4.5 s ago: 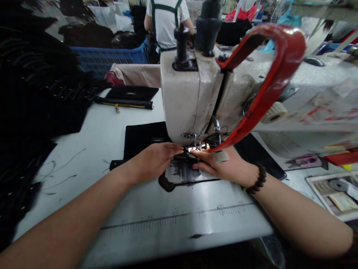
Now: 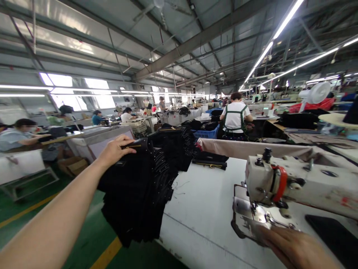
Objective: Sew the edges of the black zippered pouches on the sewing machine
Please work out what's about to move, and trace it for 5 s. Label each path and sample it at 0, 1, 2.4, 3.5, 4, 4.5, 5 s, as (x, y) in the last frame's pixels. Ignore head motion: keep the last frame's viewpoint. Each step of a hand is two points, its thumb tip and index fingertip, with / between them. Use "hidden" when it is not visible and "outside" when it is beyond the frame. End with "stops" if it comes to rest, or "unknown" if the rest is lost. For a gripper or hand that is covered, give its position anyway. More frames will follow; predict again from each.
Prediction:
black zippered pouch: (128, 163) (126, 154) outside outside outside (235, 252) (228, 237)
left hand: (138, 147)/(137, 142) (134, 139)/(131, 133) outside/(266, 244) (262, 249)/(258, 253) (259, 244)/(251, 250) (251, 220)/(243, 225) (242, 207)/(234, 210)

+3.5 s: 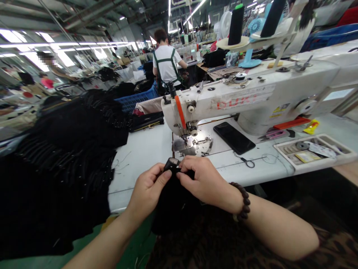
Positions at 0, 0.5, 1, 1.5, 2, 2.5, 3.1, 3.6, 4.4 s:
black zippered pouch: (173, 200) (172, 198) (157, 186) (158, 177) (164, 173) (168, 156) stops
left hand: (172, 171)/(174, 174) (171, 169)/(170, 175) (166, 156)/(164, 163) (168, 149)/(163, 155) (177, 148)/(177, 150) (181, 136)/(182, 135) (182, 136)/(185, 137) stops
right hand: (179, 174)/(183, 181) (177, 171)/(178, 173) (175, 165)/(176, 164) (181, 166)/(173, 165) (185, 162)/(181, 161) (189, 153)/(187, 154) stops

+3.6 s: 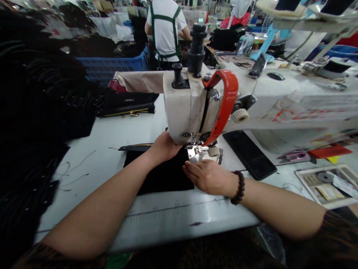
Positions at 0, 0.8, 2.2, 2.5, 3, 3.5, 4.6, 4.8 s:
black zippered pouch: (158, 169) (158, 169) (158, 167) (158, 163) (154, 158) stops
left hand: (182, 140)/(185, 140) (180, 140)/(182, 141) (180, 138)/(183, 137) (178, 137)/(180, 137) (181, 174)/(185, 154) (169, 156)/(173, 156) (178, 171)/(183, 170) (177, 170)/(183, 168)
right hand: (189, 174)/(186, 171) (190, 172)/(186, 170) (188, 172)/(185, 170) (188, 168)/(183, 164) (211, 179)/(199, 166) (191, 149)/(191, 146) (194, 181)/(194, 180) (192, 179)/(194, 179)

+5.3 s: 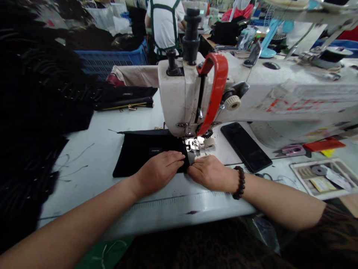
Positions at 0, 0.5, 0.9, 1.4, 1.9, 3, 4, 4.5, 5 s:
black zippered pouch: (151, 152) (153, 153) (153, 153) (151, 152) (151, 147) (152, 130) (165, 189) (171, 193) (171, 188)
left hand: (180, 167)/(184, 164) (182, 171)/(186, 167) (183, 171)/(187, 167) (181, 172)/(186, 168) (178, 166)/(184, 161) (174, 144)/(180, 143) (166, 171)/(171, 154) (175, 184)/(187, 170) (180, 228)/(189, 183)
right hand: (190, 172)/(195, 177) (195, 180)/(194, 176) (199, 181)/(199, 179) (196, 174)/(190, 171) (192, 166)/(190, 165) (188, 161)/(185, 152) (190, 162)/(186, 153) (191, 164)/(188, 159) (209, 197)/(206, 185)

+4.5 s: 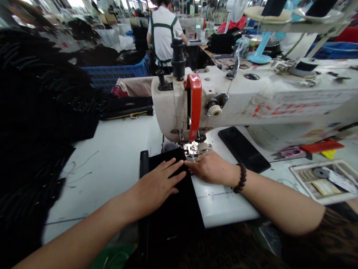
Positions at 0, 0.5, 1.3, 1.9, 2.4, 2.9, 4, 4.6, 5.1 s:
black zippered pouch: (170, 198) (169, 193) (165, 196) (171, 192) (170, 193) (168, 192) (163, 158) (162, 144) (161, 135)
left hand: (174, 189)/(186, 175) (178, 233)/(187, 187) (141, 203)/(156, 203) (178, 231)/(194, 216) (181, 233)/(195, 217) (178, 242)/(193, 224) (170, 190)/(182, 181) (169, 168)/(180, 162) (169, 156)/(178, 152)
right hand: (189, 169)/(187, 164) (207, 201)/(203, 189) (198, 212)/(193, 211) (208, 233)/(206, 235) (209, 234)/(209, 239) (206, 236)/(206, 243) (195, 199)/(187, 186) (190, 174)/(185, 167) (186, 169)/(183, 158)

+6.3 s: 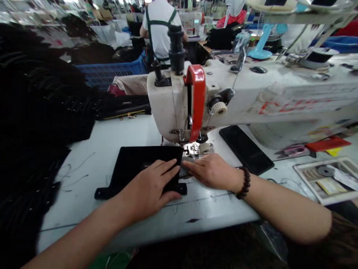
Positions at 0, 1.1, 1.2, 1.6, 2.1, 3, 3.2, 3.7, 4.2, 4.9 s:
black zippered pouch: (147, 170) (152, 181) (152, 181) (152, 182) (152, 178) (150, 155) (150, 154) stops
left hand: (177, 191)/(179, 168) (176, 194)/(186, 182) (174, 195)/(186, 183) (179, 196)/(187, 188) (177, 194)/(187, 184) (171, 166)/(181, 160) (170, 165)/(181, 159) (171, 153)/(179, 148) (170, 165)/(182, 161) (170, 162)/(181, 158)
right hand: (190, 172)/(184, 164) (200, 180)/(190, 176) (204, 190)/(189, 178) (196, 199)/(199, 198) (195, 193)/(198, 195) (188, 165)/(189, 166) (188, 163)/(189, 164) (187, 162)/(188, 150) (194, 168)/(190, 158) (190, 159)/(188, 158)

